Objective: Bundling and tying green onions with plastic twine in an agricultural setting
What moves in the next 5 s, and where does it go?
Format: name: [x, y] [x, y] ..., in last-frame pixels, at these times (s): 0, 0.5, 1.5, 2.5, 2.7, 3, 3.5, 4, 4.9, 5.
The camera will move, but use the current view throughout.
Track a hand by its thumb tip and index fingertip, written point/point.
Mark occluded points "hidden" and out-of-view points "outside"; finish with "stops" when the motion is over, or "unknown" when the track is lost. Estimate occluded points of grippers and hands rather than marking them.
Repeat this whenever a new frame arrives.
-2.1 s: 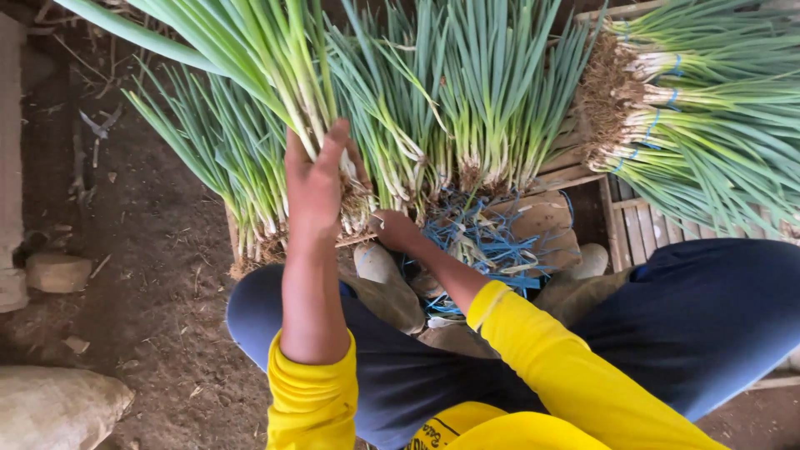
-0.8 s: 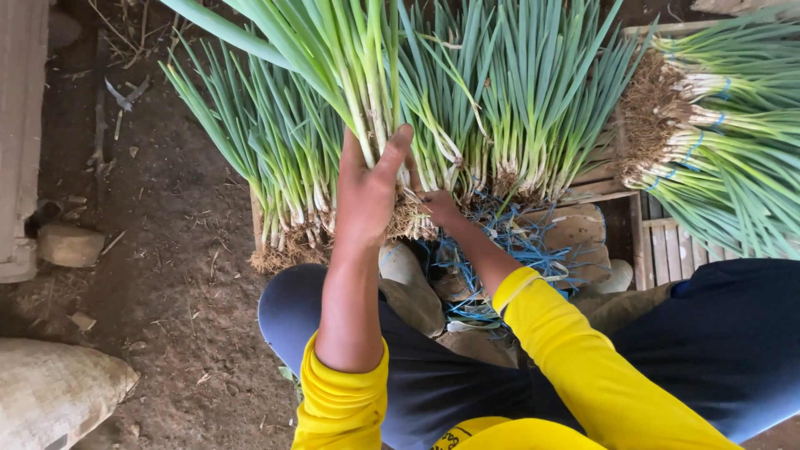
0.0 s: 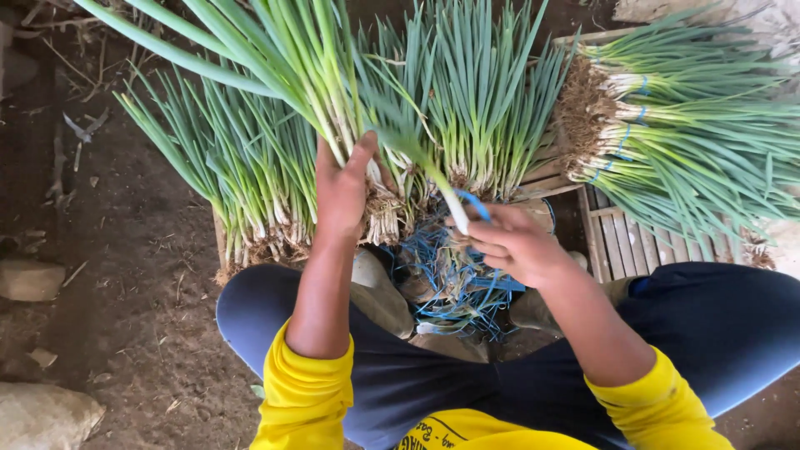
bunch of green onions: [319, 81] [441, 118] [347, 95] [349, 97] [349, 93] [357, 92] [351, 90] [359, 92] [448, 128] [451, 128]
strip of blue plastic twine: [475, 206] [462, 225] hidden hidden hidden hidden hidden hidden [534, 262] [511, 263]
single green onion with thick white stem: [419, 153] [473, 100] hidden hidden hidden hidden hidden hidden hidden hidden
single green onion: hidden hidden hidden hidden hidden hidden hidden [412, 128] [510, 104] [489, 112]
left hand: [368, 136]/[344, 105] [470, 167]/[429, 173] [412, 170]/[372, 132] [412, 170]/[373, 132] [413, 171]/[371, 129] [416, 171]/[381, 132] [411, 169]/[373, 132] [433, 164]/[370, 150] [470, 198]/[475, 205] [468, 199]/[460, 198]
right hand: [469, 228]/[448, 218] [471, 227]/[467, 206] [380, 236]/[383, 237] [417, 274]/[421, 275] [416, 273]/[421, 274] [372, 243]/[382, 246] [385, 243]/[399, 248] [440, 180]/[430, 169] [542, 232]/[530, 226] [517, 235]/[504, 232]

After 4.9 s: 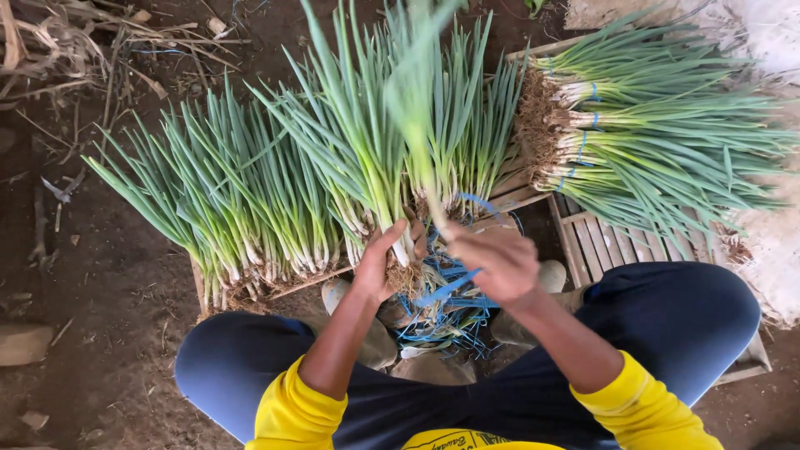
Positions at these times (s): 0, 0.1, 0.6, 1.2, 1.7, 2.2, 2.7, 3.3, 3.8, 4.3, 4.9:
bunch of green onions: [372, 156] [381, 154] [381, 158] [389, 163] [468, 169] [502, 173] [490, 177] [473, 179] [474, 178] [408, 171] [468, 173]
strip of blue plastic twine: [460, 280] [440, 283] [436, 288] [443, 291] [463, 258] [456, 248] [450, 238] [465, 221] [459, 217] [455, 205] [430, 227]
single green onion: [415, 131] [398, 141] hidden hidden hidden hidden hidden hidden hidden hidden hidden
left hand: [401, 221]/[412, 227] [403, 222]/[405, 219] [432, 209]/[407, 211] [437, 227]/[410, 213] [441, 290]/[462, 263] [463, 273]/[445, 245] [449, 275]/[440, 266] [460, 283]/[457, 271] [463, 278]/[442, 261] [427, 240]/[427, 242] [447, 264]/[446, 250]
right hand: [465, 250]/[452, 246] [445, 255]/[429, 254] [426, 269]/[423, 262] [424, 281]/[418, 269] [438, 258]/[447, 222] [446, 231]/[452, 212] [436, 242]/[439, 236] [431, 218]/[446, 222] [424, 217]/[451, 246] [473, 207]/[458, 220] [449, 232]/[440, 234]

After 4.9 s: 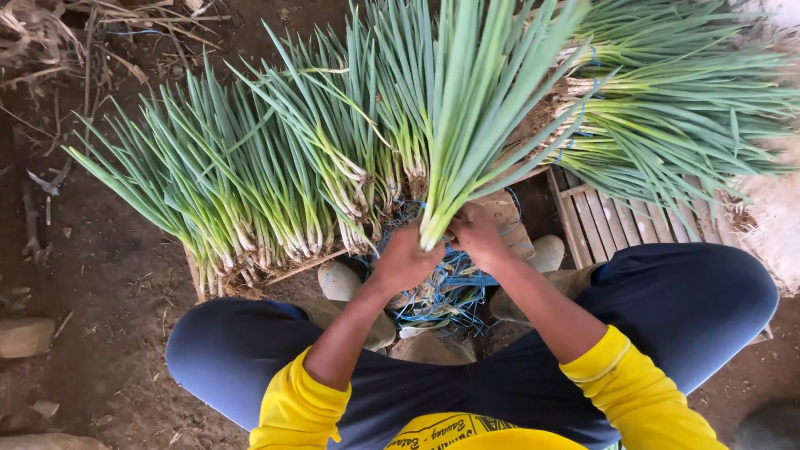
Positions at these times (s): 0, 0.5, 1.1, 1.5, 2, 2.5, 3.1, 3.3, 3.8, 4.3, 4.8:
bunch of green onions: [462, 150] [448, 155] [459, 156] [456, 156] [446, 157] [431, 158] [410, 143] [424, 145] [442, 156] [447, 159] [450, 157]
strip of blue plastic twine: [425, 207] hidden hidden hidden hidden [393, 219] [425, 210] [440, 209] [454, 215] [452, 219] [452, 223]
left hand: [442, 244]/[441, 230] [438, 251]/[427, 210] [440, 260]/[439, 220] [439, 262]/[439, 218] [438, 256]/[441, 241] [438, 244]/[439, 249] [416, 220]/[421, 221] [429, 220]/[430, 223] [445, 229]/[439, 233] [450, 232]/[435, 235] [435, 224]/[436, 236]
right hand: [444, 213]/[436, 215] [438, 219]/[428, 213] [443, 225]/[436, 207] [439, 230]/[434, 202] [440, 232]/[433, 211] [438, 223]/[435, 221] [431, 211]/[428, 204] [433, 206]/[433, 199] [442, 212]/[446, 205] [442, 217]/[441, 211] [445, 224]/[445, 219]

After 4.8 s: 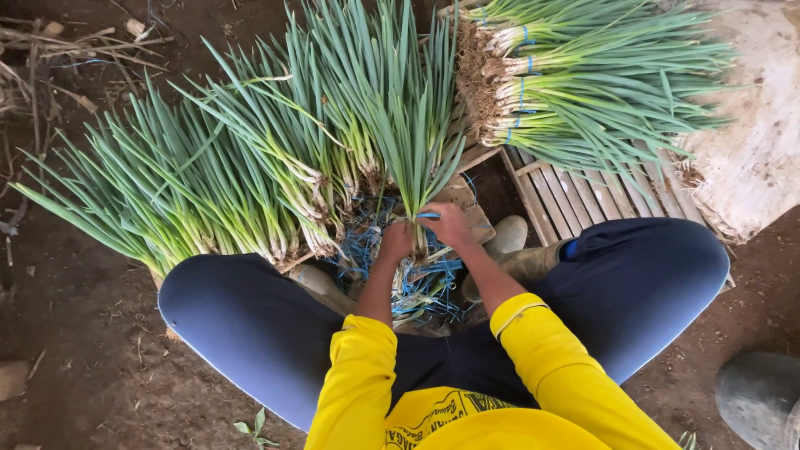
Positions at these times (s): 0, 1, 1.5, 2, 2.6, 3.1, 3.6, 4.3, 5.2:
strip of blue plastic twine: [425, 216] [418, 218] [421, 218] [419, 219] [415, 220] [415, 223] stops
right hand: [417, 218]/[417, 213] [419, 217]/[418, 211] [417, 218]/[418, 213] [415, 223]/[411, 219] [417, 222]/[414, 216] [416, 223]/[417, 218] [413, 227]/[412, 220] [413, 234]/[417, 229] [418, 226]/[422, 226]

